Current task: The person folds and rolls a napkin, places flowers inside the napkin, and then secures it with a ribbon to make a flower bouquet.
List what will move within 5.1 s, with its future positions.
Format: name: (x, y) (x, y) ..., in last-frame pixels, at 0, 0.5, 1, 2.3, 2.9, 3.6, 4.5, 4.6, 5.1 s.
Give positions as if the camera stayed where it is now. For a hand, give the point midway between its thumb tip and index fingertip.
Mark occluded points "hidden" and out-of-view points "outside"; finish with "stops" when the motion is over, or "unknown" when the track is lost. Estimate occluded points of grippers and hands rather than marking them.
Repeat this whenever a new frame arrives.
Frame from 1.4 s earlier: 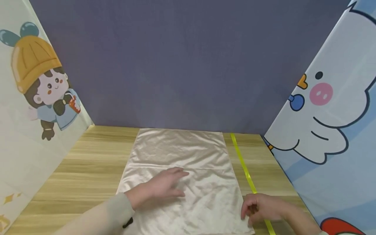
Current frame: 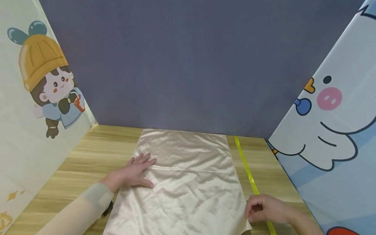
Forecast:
beige satin napkin: (182, 176) (181, 176) (180, 176) (179, 175) (178, 175) (177, 174) (175, 172) (174, 172) (172, 170)
right hand: (251, 220) (242, 199) (238, 192) (225, 177) (220, 168) (206, 155) (187, 142) (184, 142) (178, 139)

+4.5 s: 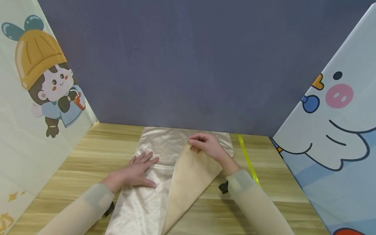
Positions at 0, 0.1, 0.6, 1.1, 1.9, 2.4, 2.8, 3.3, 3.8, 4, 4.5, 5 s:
beige satin napkin: (178, 172) (177, 171) (175, 169) (174, 171) (175, 174) (174, 174) (173, 173) (172, 172) (171, 171) stops
right hand: (190, 141) (187, 141) (181, 138) (176, 135) (174, 134) (172, 134) (169, 132) (164, 130) (161, 129) (159, 128) (157, 128) (156, 132)

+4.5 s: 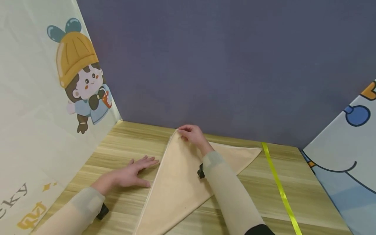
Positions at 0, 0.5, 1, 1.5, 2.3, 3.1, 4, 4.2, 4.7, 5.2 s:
left hand: (155, 175) (155, 174) (155, 174) (158, 176) (169, 141) (174, 135) (172, 134) stops
right hand: (179, 131) (177, 134) (178, 138) (174, 144) (220, 138) (265, 146) (259, 150) stops

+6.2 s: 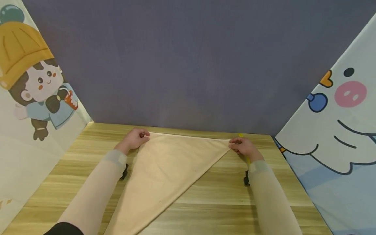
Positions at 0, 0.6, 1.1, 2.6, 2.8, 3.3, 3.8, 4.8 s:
beige satin napkin: (166, 170) (167, 169) (168, 170) (171, 170) (173, 168) stops
left hand: (150, 138) (171, 176) (166, 201) (143, 211) (145, 207) (146, 201) (148, 202) (124, 221)
right hand: (232, 145) (220, 149) (222, 151) (204, 164) (205, 161) (205, 158) (206, 158) (173, 194)

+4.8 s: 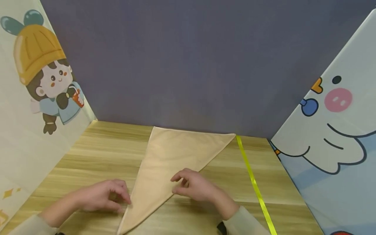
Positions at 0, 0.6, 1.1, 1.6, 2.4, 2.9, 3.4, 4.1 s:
left hand: (126, 210) (125, 226) (128, 219) (128, 218) (125, 228) (126, 223) (127, 217) (130, 217)
right hand: (173, 188) (140, 228) (136, 231) (136, 229) (134, 231) (135, 230) (136, 224) (137, 228)

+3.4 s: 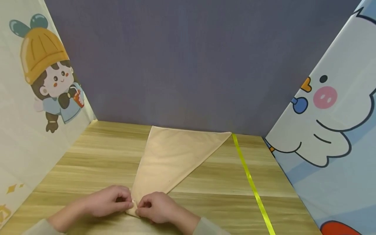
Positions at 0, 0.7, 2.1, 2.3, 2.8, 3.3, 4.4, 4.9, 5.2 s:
left hand: (129, 210) (131, 210) (129, 214) (128, 214) (129, 212) (130, 213) (139, 200) (141, 199) unknown
right hand: (137, 216) (138, 221) (138, 220) (138, 219) (137, 219) (139, 218) (142, 212) stops

